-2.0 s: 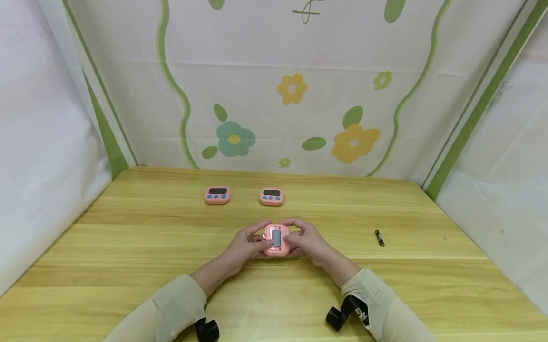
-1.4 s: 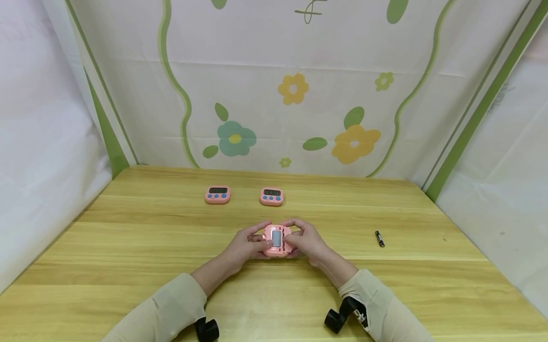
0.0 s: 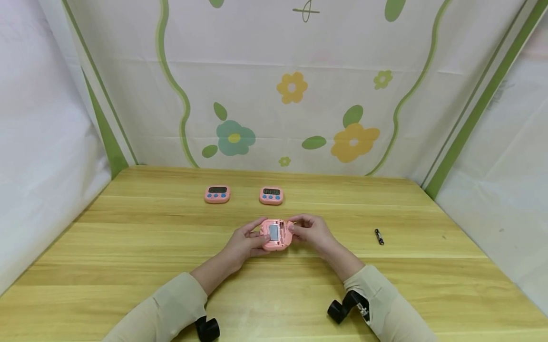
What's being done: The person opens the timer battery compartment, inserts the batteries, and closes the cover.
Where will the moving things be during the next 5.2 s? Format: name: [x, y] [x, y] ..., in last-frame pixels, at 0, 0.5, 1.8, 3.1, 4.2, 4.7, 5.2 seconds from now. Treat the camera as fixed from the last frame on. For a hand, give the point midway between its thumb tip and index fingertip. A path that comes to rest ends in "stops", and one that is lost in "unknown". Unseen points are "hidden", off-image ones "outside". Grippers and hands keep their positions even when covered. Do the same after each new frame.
pink battery cover: [289, 233] [290, 231] [319, 218] stops
right hand: [288, 227] [293, 224] [329, 215] [329, 205] [385, 220] [384, 231] [378, 233]

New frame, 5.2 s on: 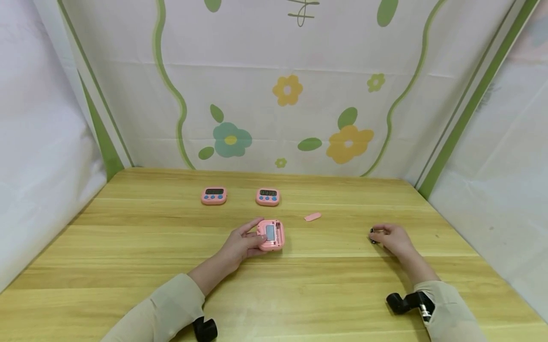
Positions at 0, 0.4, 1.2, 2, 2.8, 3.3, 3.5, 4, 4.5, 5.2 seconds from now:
black AAA battery: [372, 236] [371, 236] [364, 235] [349, 226] [305, 222] [287, 221] [286, 222] [284, 223] [280, 227] [279, 229]
right hand: [374, 232] [372, 235] [367, 236] [353, 228] [309, 224] [292, 224] [291, 224] [286, 226] [282, 230] [279, 233]

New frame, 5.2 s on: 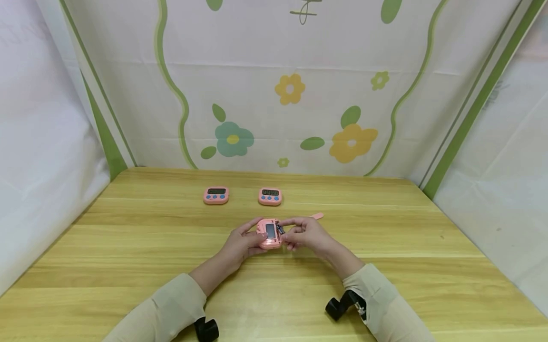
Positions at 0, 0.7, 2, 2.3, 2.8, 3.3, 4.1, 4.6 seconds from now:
right hand: [281, 233] [279, 235] [280, 234] [281, 235] [280, 234] [313, 213] [323, 214] [321, 215]

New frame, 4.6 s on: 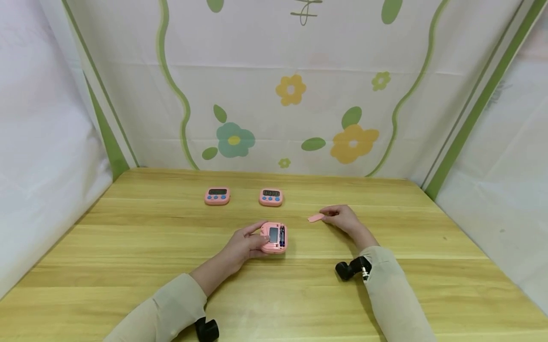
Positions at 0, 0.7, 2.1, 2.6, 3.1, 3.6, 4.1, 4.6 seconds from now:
pink battery cover: [316, 218] [315, 216] [318, 217] [317, 219] [311, 225] [309, 226] [303, 228] [303, 226]
right hand: [322, 216] [322, 219] [326, 213] [318, 214] [311, 217] [307, 222] stops

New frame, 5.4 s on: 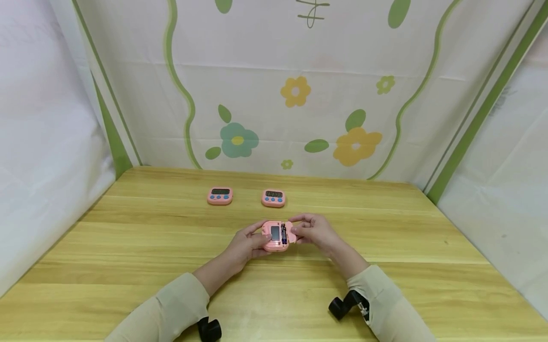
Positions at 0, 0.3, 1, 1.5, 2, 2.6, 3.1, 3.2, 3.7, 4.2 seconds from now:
right hand: [291, 227] [288, 229] [284, 230] [283, 228] [281, 228] [280, 228] [282, 225] [282, 225] [279, 226] [273, 232]

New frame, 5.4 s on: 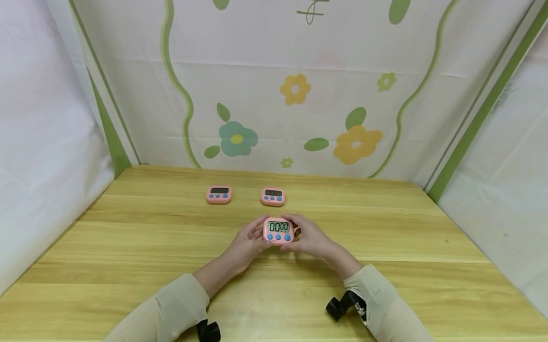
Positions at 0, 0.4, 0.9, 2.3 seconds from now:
pink digital timer: [278, 231] [293, 220] [319, 206] [327, 201]
right hand: [280, 233] [296, 221] [322, 208] [331, 201]

